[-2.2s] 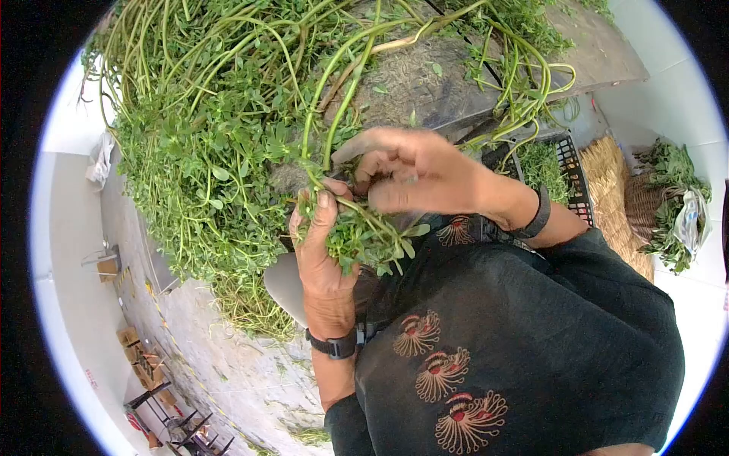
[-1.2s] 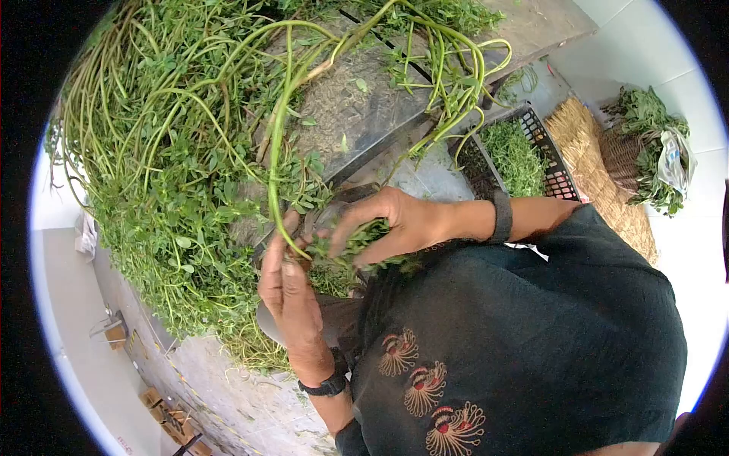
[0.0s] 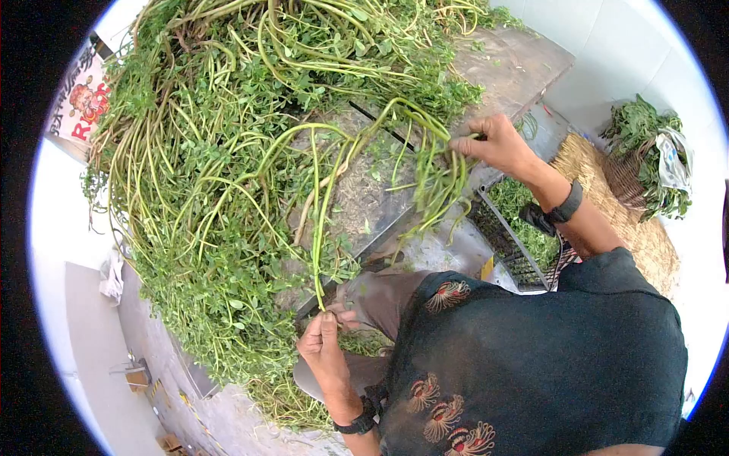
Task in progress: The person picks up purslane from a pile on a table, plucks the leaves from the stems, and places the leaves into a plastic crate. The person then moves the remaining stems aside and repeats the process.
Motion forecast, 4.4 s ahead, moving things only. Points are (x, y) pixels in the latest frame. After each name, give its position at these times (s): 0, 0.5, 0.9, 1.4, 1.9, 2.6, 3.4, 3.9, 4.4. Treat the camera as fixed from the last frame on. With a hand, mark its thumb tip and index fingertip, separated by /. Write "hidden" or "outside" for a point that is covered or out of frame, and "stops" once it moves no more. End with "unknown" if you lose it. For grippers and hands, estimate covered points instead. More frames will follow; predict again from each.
long branching purslane stalk: (370, 131) (361, 142) (317, 152) (288, 156) (285, 153) (289, 128) (307, 126) (302, 188) (303, 172)
left hand: (328, 313)/(338, 306) (350, 316)/(358, 312) (394, 325)/(394, 320) (279, 326)/(264, 310) (227, 274)/(188, 251) (223, 317)/(204, 300) (268, 277)/(261, 262) (285, 292)/(299, 270) (288, 252)/(312, 236)
right hand: (455, 148)/(459, 140) (437, 137)/(431, 110) (309, 139)/(302, 125) (293, 136)/(290, 128) (314, 119)/(313, 118) (361, 48)/(348, 64) (404, 28)/(382, 43) (331, 88)/(321, 111) (340, 72)/(330, 88)

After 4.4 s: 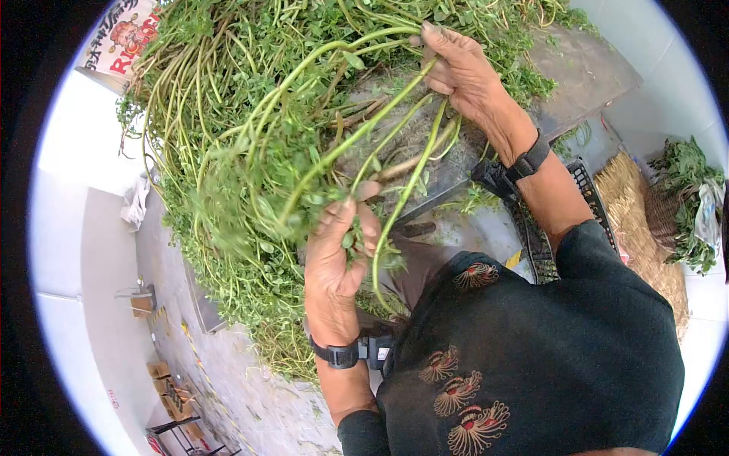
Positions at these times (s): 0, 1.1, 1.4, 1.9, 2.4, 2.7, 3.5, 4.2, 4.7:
long branching purslane stalk: (370, 120) (379, 122) (382, 117) (370, 131) (369, 161) (366, 154) (378, 155) (390, 159) (390, 161)
small handful of purslane sprigs: hidden hidden hidden hidden hidden hidden (283, 207) (313, 196) (304, 198)
left hand: (338, 198)/(364, 187) (354, 218)/(352, 201) (301, 243)/(298, 225) (321, 254)/(310, 233) (306, 234)/(289, 216) (318, 212)/(320, 204) (290, 205)/(307, 204) (334, 183)/(340, 182) (324, 190)/(327, 184)
right hand: (427, 29)/(410, 43) (425, 44)/(416, 55) (417, 63)/(420, 53) (333, 143)/(322, 124) (343, 175)/(340, 167) (349, 157)/(359, 146) (357, 76)/(355, 112) (364, 91)/(393, 137) (344, 132)/(358, 152)

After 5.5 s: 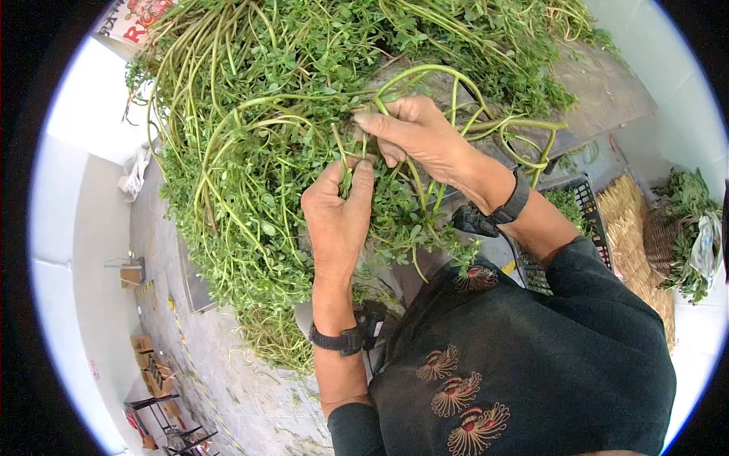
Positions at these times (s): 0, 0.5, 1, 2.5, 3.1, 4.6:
long branching purslane stalk: (412, 150) (415, 140) (416, 149) (428, 129) (425, 136) (448, 130)
small handful of purslane sprigs: (345, 178) (334, 182) (313, 185) (323, 210) (365, 202) (347, 210)
left hand: (366, 166)/(363, 160) (337, 180)/(348, 192) (350, 170)/(335, 189) (348, 205)/(345, 204) (398, 187)/(389, 180) (317, 179)/(332, 189)
right hand: (360, 121)/(369, 142) (393, 60)/(388, 85) (379, 89)/(383, 113) (391, 60)/(416, 73) (386, 69)/(396, 83) (444, 38)/(425, 59)

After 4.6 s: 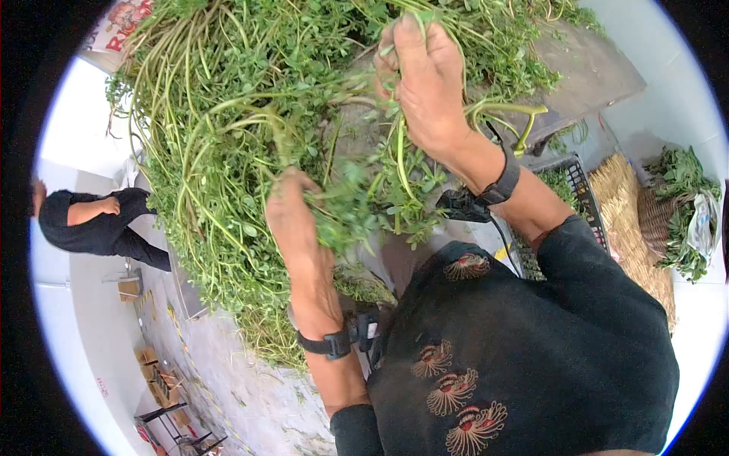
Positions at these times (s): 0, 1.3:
long branching purslane stalk: (419, 114) (410, 128)
small handful of purslane sprigs: (325, 205) (347, 183)
left hand: (292, 176)/(308, 185) (371, 173)/(377, 177)
right hand: (406, 20)/(390, 43) (366, 47)/(354, 71)

